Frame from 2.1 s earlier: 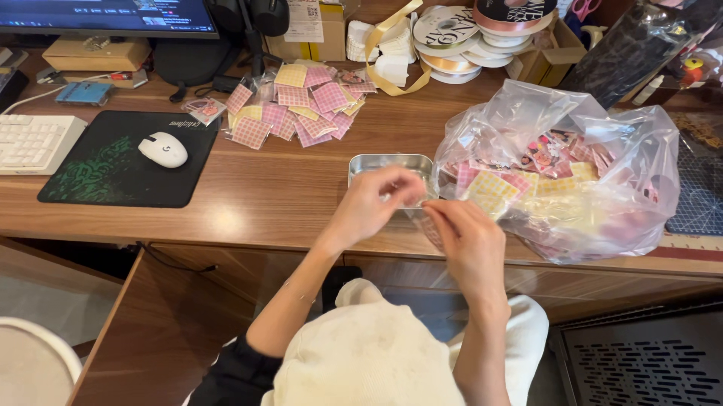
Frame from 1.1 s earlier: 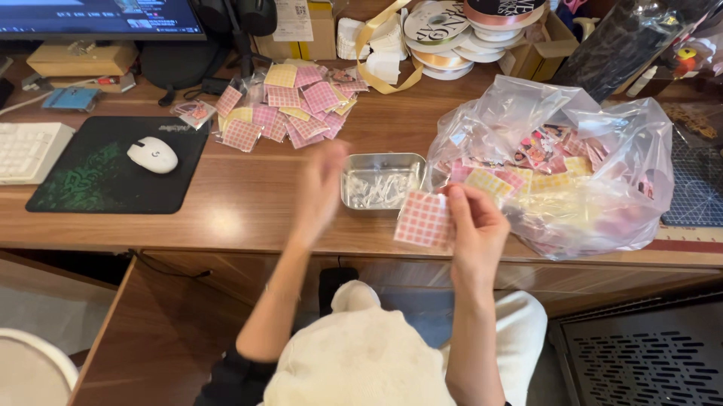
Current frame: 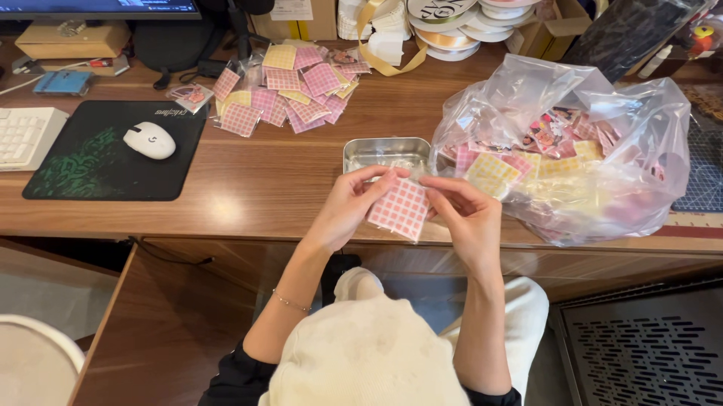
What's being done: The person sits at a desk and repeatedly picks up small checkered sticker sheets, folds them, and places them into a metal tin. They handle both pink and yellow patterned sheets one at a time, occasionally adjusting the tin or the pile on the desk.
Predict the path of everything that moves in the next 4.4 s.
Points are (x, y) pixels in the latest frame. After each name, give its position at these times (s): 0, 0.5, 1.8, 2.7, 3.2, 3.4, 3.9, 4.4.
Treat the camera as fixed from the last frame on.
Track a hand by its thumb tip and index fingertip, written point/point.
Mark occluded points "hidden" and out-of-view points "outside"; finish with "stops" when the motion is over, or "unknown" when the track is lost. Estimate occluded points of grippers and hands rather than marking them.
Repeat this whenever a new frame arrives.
salmon-pink checkered packet: (400, 208) (404, 201) (408, 204) (491, 164) (549, 136) stops
salmon-pink checkered packet: (238, 120) (238, 120) (238, 120) (255, 138) (283, 183) (339, 202) (366, 214) (390, 227)
left hand: (396, 176)/(407, 170) (388, 173)/(400, 164) (402, 194)/(404, 181) (273, 159)/(265, 156) (289, 175)/(267, 165) (341, 182)/(312, 150) (379, 187)/(384, 174) (387, 183)/(391, 181)
right hand: (426, 191)/(425, 177) (431, 184)/(426, 179) (418, 208)/(431, 180) (532, 152)/(540, 127) (425, 180)/(409, 162) (366, 189)/(376, 161) (382, 181)/(382, 169) (397, 194)/(391, 186)

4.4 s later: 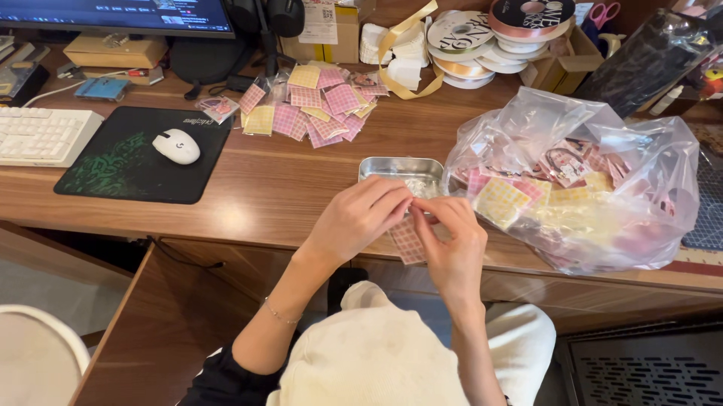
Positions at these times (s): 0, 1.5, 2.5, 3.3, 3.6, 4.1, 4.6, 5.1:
salmon-pink checkered packet: (410, 239) (449, 219) (415, 206) (407, 208) (406, 208) (404, 207) (413, 216) (484, 189)
left hand: (407, 198)/(412, 197) (369, 183)/(364, 163) (399, 175)/(415, 163) (410, 192)/(407, 160) (413, 194)/(406, 160) (409, 194)/(401, 153) (401, 200)/(408, 170) (331, 127)/(332, 126)
right hand: (416, 209)/(411, 201) (477, 194)/(480, 181) (438, 189)/(440, 174) (442, 187)/(428, 180) (443, 184)/(428, 179) (409, 195)/(426, 150) (433, 208)/(440, 180) (543, 173)/(545, 170)

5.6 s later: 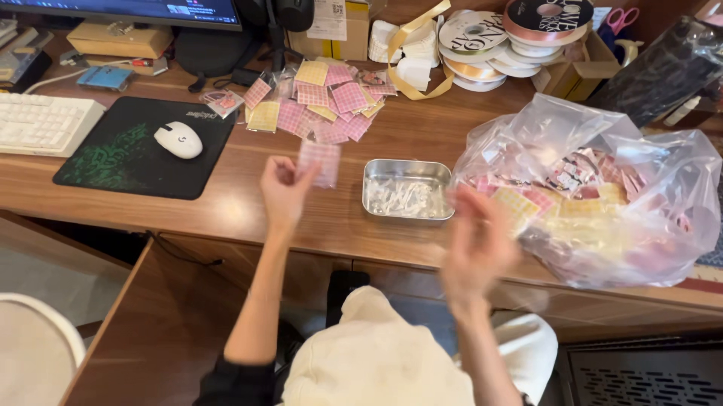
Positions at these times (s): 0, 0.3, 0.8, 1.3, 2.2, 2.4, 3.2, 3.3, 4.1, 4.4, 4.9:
salmon-pink checkered packet: (320, 164) (371, 205) (395, 235) (421, 252) (467, 224) (463, 222) (467, 218) (462, 218) (433, 222) (416, 218) (415, 209)
left hand: (320, 168)/(298, 174) (371, 213)/(340, 187) (409, 194)/(414, 179) (408, 223)/(402, 230) (373, 183)/(371, 175) (390, 207)/(390, 175) (384, 179)/(381, 180) (381, 186)/(382, 178) (446, 197)/(456, 178) (419, 192)/(427, 177) (406, 179)/(414, 169)
right hand: (465, 203)/(463, 189) (407, 179)/(405, 170) (412, 203)/(415, 187) (428, 237)/(420, 234) (499, 214)/(504, 193) (491, 214)/(497, 193) (499, 207)/(504, 189) (495, 206)/(500, 189) (458, 202)/(462, 183) (437, 196)/(440, 176) (442, 188)/(443, 174)

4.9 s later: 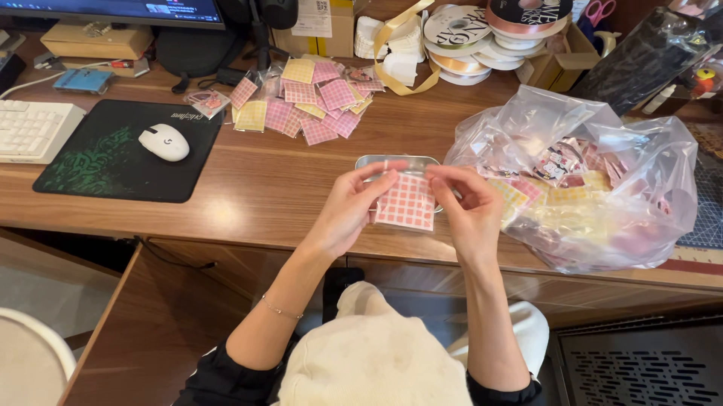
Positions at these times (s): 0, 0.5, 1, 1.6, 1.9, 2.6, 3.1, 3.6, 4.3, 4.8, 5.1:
salmon-pink checkered packet: (406, 202) (402, 199) (401, 204) (408, 202) (404, 220) (493, 188) (566, 162) stops
bright pink gingham packet: (319, 131) (319, 131) (319, 131) (319, 131) (319, 131) (315, 137) (316, 179) (356, 221) (371, 226) (365, 221) (433, 217)
left hand: (396, 173)/(403, 163) (389, 166)/(400, 161) (406, 180)/(406, 163) (413, 190)/(411, 165) (405, 202)/(412, 188) (326, 166)/(314, 148) (321, 196)/(312, 155) (369, 208)/(352, 172) (372, 193)/(382, 184) (355, 187)/(362, 181) (359, 144)/(361, 143)
right hand: (431, 180)/(432, 167) (439, 181)/(432, 175) (439, 188)/(425, 183) (409, 196)/(440, 152) (415, 216)/(428, 183) (571, 178)/(571, 158) (430, 201)/(415, 181) (370, 188)/(369, 171) (381, 198)/(378, 187) (371, 192)/(364, 189) (454, 190)/(449, 186)

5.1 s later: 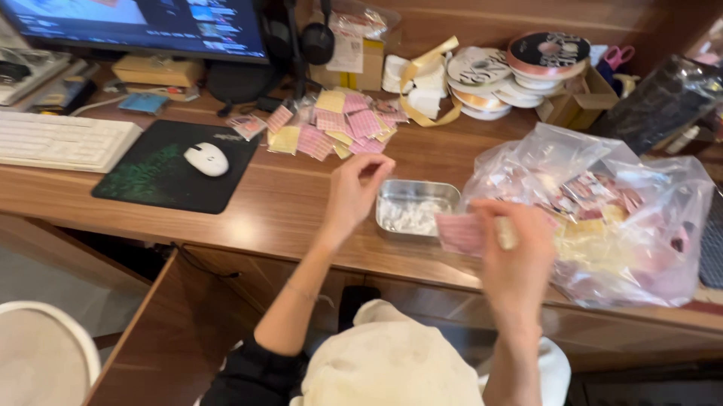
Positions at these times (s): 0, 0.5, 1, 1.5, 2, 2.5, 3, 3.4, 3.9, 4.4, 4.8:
bright pink gingham packet: (461, 232) (490, 227) (482, 225) (477, 222) (470, 222) (469, 225) (479, 223) (473, 224) stops
left hand: (392, 166)/(393, 166) (386, 185)/(387, 183) (389, 195)/(390, 193) (388, 195)/(387, 194) (385, 183)/(397, 175) (366, 173)/(365, 169) (406, 206)/(411, 190) (411, 184)/(409, 175) (401, 203)/(407, 175) (388, 188)/(388, 166) (370, 183)/(373, 171)
right hand: (480, 210)/(476, 206) (516, 205)/(513, 198) (504, 203)/(501, 195) (501, 201)/(498, 193) (495, 202)/(493, 191) (494, 202)/(492, 194) (506, 203)/(505, 193) (497, 202)/(497, 193) stops

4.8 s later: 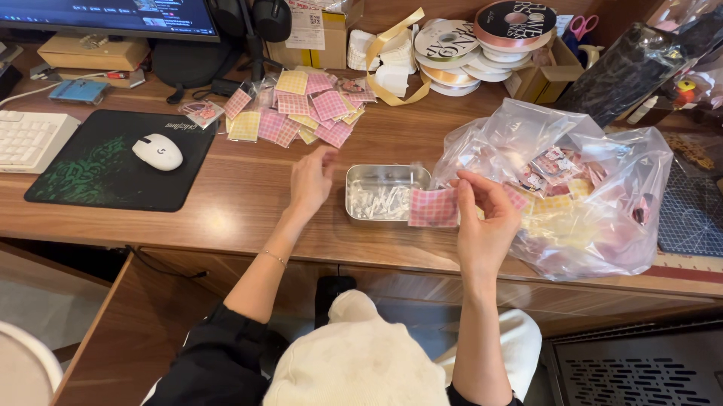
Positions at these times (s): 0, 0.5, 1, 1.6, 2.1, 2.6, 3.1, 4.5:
bright pink gingham packet: (434, 208) (407, 205) (397, 207) (396, 202) (387, 201) (387, 202) (390, 198) hidden
yellow gingham packet: (243, 125) (243, 125) (243, 125) (243, 125) (243, 125) (243, 125) (243, 125) (292, 179)
left hand: (335, 168)/(338, 155) (404, 174)/(400, 164) (407, 185)/(408, 168) (387, 175)/(396, 164) (384, 172)/(389, 163) (387, 182)/(386, 160) (391, 182)/(387, 152) (303, 191)/(292, 191)
right hand: (460, 182)/(459, 171) (432, 179)/(428, 164) (419, 184)/(418, 171) (418, 184)/(417, 172) (419, 189)/(410, 178) (420, 189)/(412, 180) (398, 193)/(418, 158) (585, 159)/(579, 159)

